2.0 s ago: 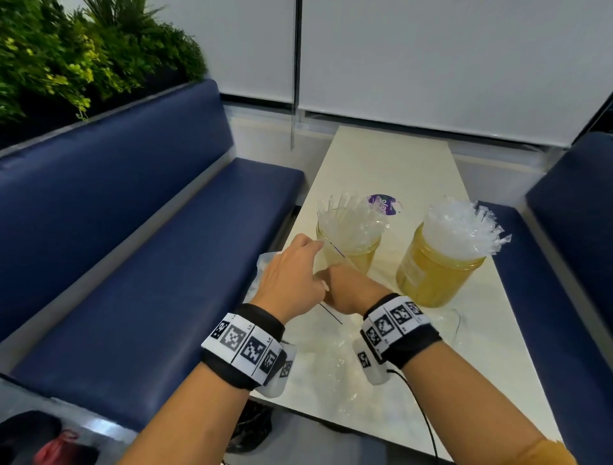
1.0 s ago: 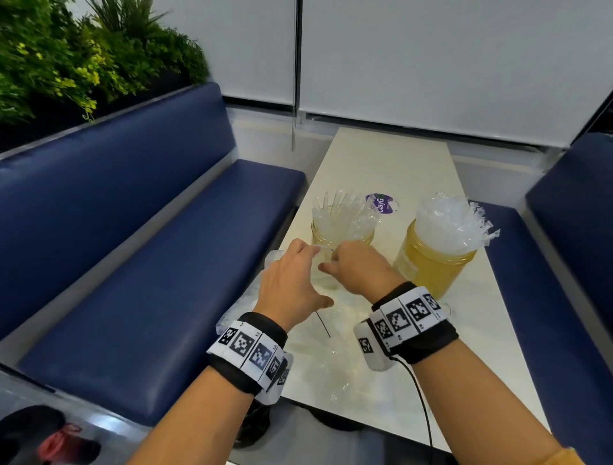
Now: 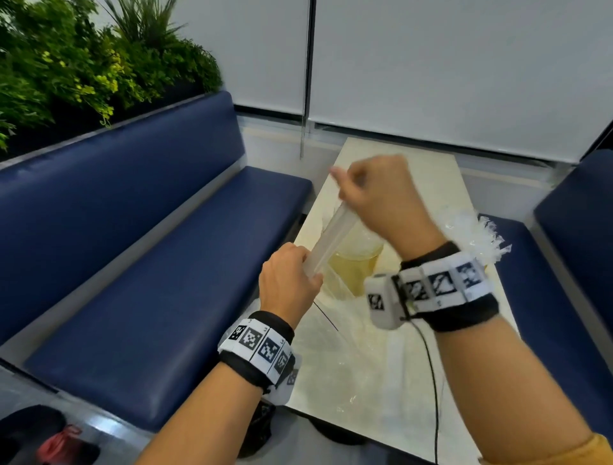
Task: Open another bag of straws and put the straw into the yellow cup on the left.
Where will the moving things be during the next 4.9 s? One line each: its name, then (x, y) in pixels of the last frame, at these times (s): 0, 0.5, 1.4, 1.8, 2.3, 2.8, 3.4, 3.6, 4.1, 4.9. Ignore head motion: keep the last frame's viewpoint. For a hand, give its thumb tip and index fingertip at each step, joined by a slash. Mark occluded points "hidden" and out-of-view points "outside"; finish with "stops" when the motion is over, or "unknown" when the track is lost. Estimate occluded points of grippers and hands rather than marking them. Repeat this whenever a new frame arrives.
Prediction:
clear zip bag of straws: (316, 302) (305, 290) (310, 297) (321, 290) (319, 312) (313, 310) (304, 297) (302, 297) (303, 293) (321, 295)
bunch of wrapped straws: (331, 238) (355, 215) hidden hidden hidden hidden hidden hidden hidden hidden
bunch of wrapped straws: hidden hidden hidden hidden hidden (325, 255) (353, 183) (371, 186) (352, 231) hidden
left hand: (321, 270)/(309, 268) (297, 271)/(297, 245) (312, 271)/(319, 232) (312, 280)/(327, 247) (343, 299)/(330, 251) (327, 263)/(312, 267) (309, 275)/(301, 253) (290, 278)/(297, 250) (288, 278)/(301, 242) (313, 283)/(327, 244)
right hand: (331, 165)/(344, 198) (349, 162)/(365, 181) (320, 280)/(328, 291) (328, 299)/(331, 300) (329, 271)/(343, 276) (312, 224)/(330, 238) (385, 100)/(389, 139) (388, 112)/(397, 132) (348, 217)/(357, 221) (330, 302)/(331, 294)

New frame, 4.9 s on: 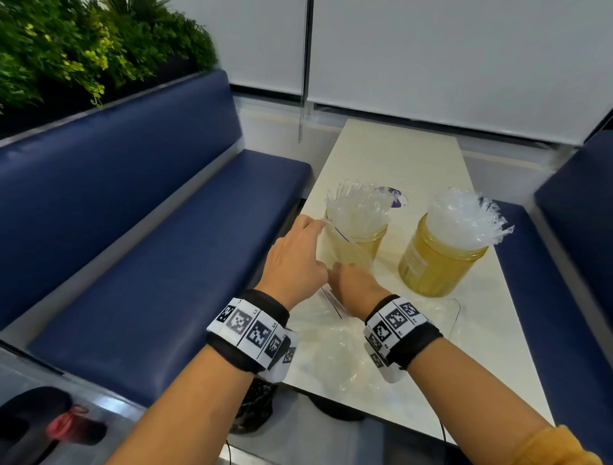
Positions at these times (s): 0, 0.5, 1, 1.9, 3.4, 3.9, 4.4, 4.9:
clear zip bag of straws: (324, 276) (323, 288) (323, 298) (302, 274) (316, 281) (314, 288) (308, 292) (312, 286)
bunch of wrapped straws: hidden hidden (336, 237) (364, 198) hidden hidden hidden hidden
left hand: (316, 264)/(329, 225) (338, 275)/(333, 232) (336, 247)/(321, 251) (282, 260)/(292, 228) (313, 274)/(320, 232) (345, 290)/(331, 234) (318, 256)/(312, 251) (326, 259)/(309, 250)
right hand: (331, 283)/(332, 276) (335, 281)/(335, 277) (320, 225)/(334, 228) (357, 152)/(369, 164) (318, 280)/(331, 280) (330, 256)/(340, 253) (305, 203)/(327, 223) (306, 184)/(333, 205)

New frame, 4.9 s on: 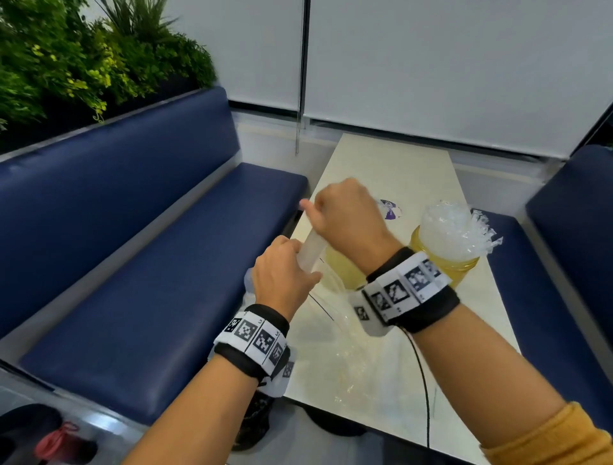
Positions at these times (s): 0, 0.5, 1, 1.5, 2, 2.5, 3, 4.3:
clear zip bag of straws: (308, 297) (295, 287) (302, 283) (306, 281) (313, 277) (314, 285) (312, 294) (295, 282)
bunch of wrapped straws: (312, 247) (363, 191) (353, 198) (348, 223) hidden hidden hidden hidden
left hand: (322, 270)/(305, 261) (288, 270)/(285, 243) (290, 261)/(295, 232) (294, 258)/(302, 232) (297, 266)/(308, 222) (310, 285)/(327, 236) (314, 285)/(327, 241) (301, 270)/(294, 239)
right hand: (301, 198)/(327, 218) (371, 122)/(390, 139) (337, 151)/(362, 165) (337, 195)/(344, 201) (337, 216)/(342, 237) (321, 293)/(332, 296) (318, 283)/(337, 294) (382, 101)/(397, 134)

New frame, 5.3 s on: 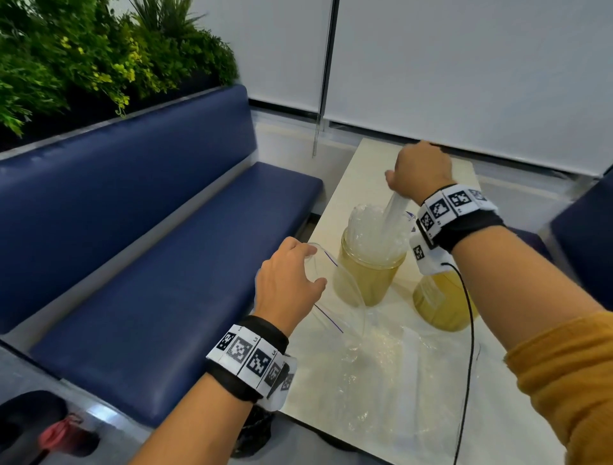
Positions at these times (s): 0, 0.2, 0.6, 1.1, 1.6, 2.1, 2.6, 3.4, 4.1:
clear zip bag of straws: (324, 297) (324, 298) (334, 300) (337, 303) (324, 294) (334, 307) (307, 318) (306, 317) (314, 301)
bunch of wrapped straws: (393, 216) (384, 226) (376, 232) hidden hidden hidden hidden hidden hidden
bunch of wrapped straws: hidden hidden hidden hidden hidden hidden hidden (344, 263) (379, 226)
left hand: (326, 275)/(315, 249) (328, 278)/(317, 251) (337, 276)/(328, 249) (322, 284)/(334, 249) (329, 296)/(342, 235) (331, 310)/(350, 254) (364, 339)/(347, 269) (334, 290)/(323, 265) (326, 276)/(316, 246)
right hand: (391, 170)/(407, 172) (377, 180)/(392, 191) (364, 200)/(379, 210) (357, 218)/(356, 199) (335, 294)/(335, 295) (337, 307)/(344, 307) (343, 289)/(364, 299) (348, 207)/(379, 230) (361, 185)/(382, 191)

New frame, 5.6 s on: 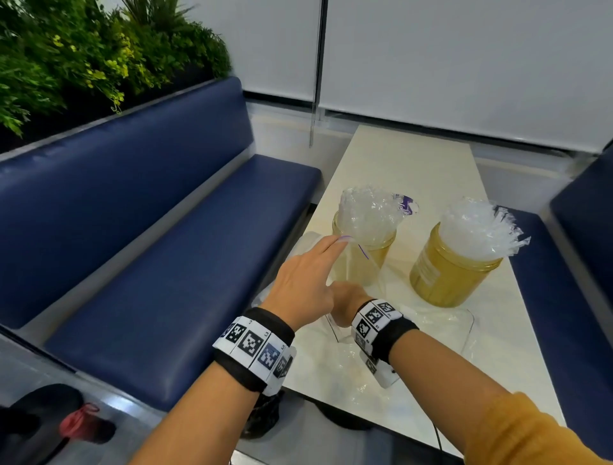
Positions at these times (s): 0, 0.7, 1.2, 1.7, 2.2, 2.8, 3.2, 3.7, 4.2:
clear zip bag of straws: (321, 288) (299, 302) (312, 295) (317, 280) (319, 286) (322, 294) (323, 293) (331, 292) (359, 288)
bunch of wrapped straws: hidden (346, 247) (328, 236) (397, 147) (374, 202) (361, 218) hidden hidden hidden
left hand: (324, 284)/(352, 238) (333, 256)/(324, 266) (336, 238)/(326, 255) (334, 257)/(323, 237) (339, 258)/(329, 240) (340, 265)/(333, 250) (321, 272)/(335, 246) (323, 276)/(342, 247) (330, 259)/(353, 214)
right hand: (333, 306)/(329, 299) (320, 206)/(348, 208) (308, 203)/(327, 213) (412, 62)/(420, 81) (365, 155)/(376, 164) (363, 191)/(366, 195) (357, 194)/(363, 186) (373, 184)/(381, 173) (375, 228)/(378, 211)

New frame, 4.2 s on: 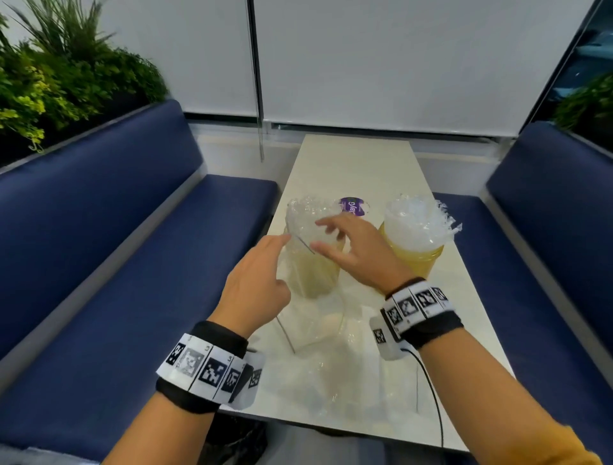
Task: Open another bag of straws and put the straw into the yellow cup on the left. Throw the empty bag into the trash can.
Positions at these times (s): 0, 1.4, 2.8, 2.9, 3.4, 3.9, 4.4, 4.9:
clear zip bag of straws: (308, 302) (386, 334) (374, 335) (374, 333) (345, 342) (344, 318) (332, 309) (336, 316)
empty clear zip bag: (350, 364) (350, 364) (377, 361) (378, 359) (359, 366) (358, 342) (352, 336) (363, 335)
left hand: (275, 278)/(292, 229) (330, 336)/(325, 321) (316, 313)/(324, 308) (318, 301)/(327, 300) (330, 284)/(318, 293) (316, 297)/(315, 276) (305, 301)/(310, 281) (326, 313)/(314, 269)
right hand: (315, 240)/(318, 221) (399, 335)/(410, 343) (430, 346)/(417, 333) (432, 348)/(425, 343) (402, 372)/(376, 366) (400, 386)/(381, 299) (354, 339)/(355, 328) (374, 320)/(370, 318)

